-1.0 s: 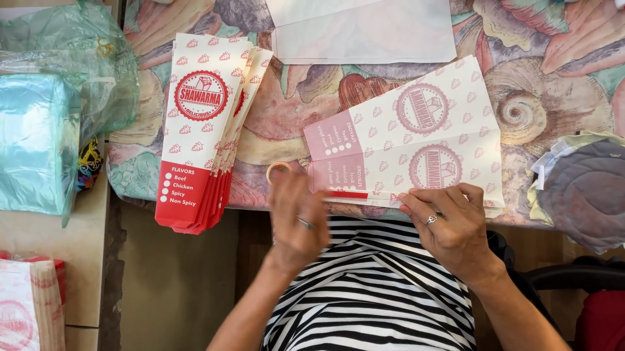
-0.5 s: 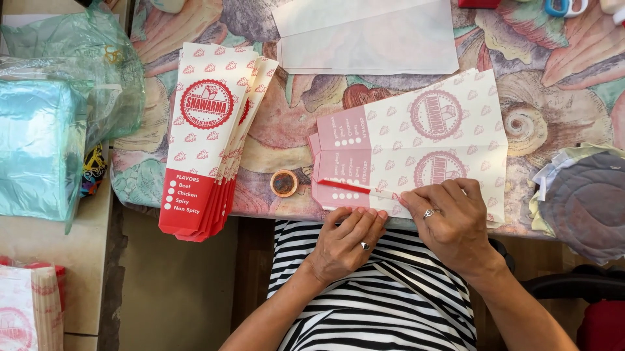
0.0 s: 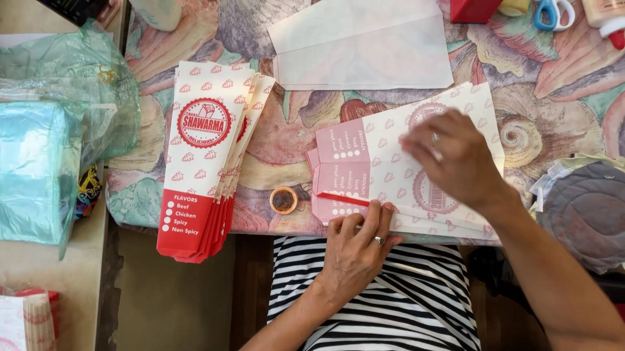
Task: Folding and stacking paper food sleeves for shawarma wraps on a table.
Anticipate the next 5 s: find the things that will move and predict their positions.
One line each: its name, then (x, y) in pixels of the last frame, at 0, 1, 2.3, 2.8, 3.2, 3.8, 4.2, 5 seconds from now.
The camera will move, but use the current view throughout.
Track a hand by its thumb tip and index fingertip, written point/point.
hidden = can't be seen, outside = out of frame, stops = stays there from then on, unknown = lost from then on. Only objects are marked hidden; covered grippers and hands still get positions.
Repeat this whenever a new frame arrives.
red and white shawarma paper sleeve: (408, 159) (412, 183) (417, 187) (414, 189) (415, 188) (415, 191) (421, 189) (410, 184)
left hand: (403, 236)/(389, 205) (395, 230)/(384, 208) (349, 196)/(373, 199) (392, 227)/(376, 206) (402, 261)/(413, 205) (379, 231)/(397, 210) (379, 227)/(407, 211) (371, 223)/(413, 207)
right hand: (402, 148)/(407, 145) (392, 205)/(391, 204) (466, 221)/(465, 220) (438, 238)/(444, 221) (440, 245)/(443, 220) (304, 208)/(298, 207) (328, 173)/(324, 168) (356, 183)/(349, 169)

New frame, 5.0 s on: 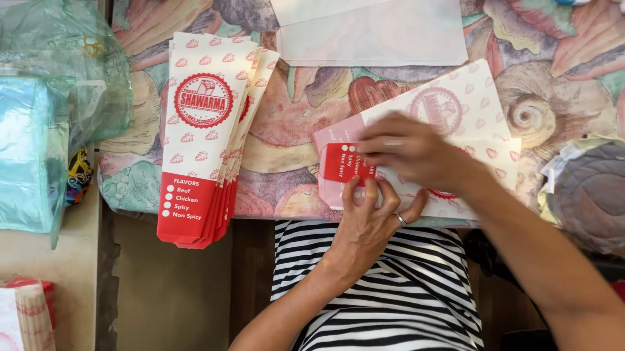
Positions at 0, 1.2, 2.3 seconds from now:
left hand: (380, 208)/(425, 191) (371, 209)/(427, 194) (397, 192)/(424, 183)
right hand: (367, 166)/(359, 152) (425, 159)/(421, 147) (522, 158)/(539, 142)

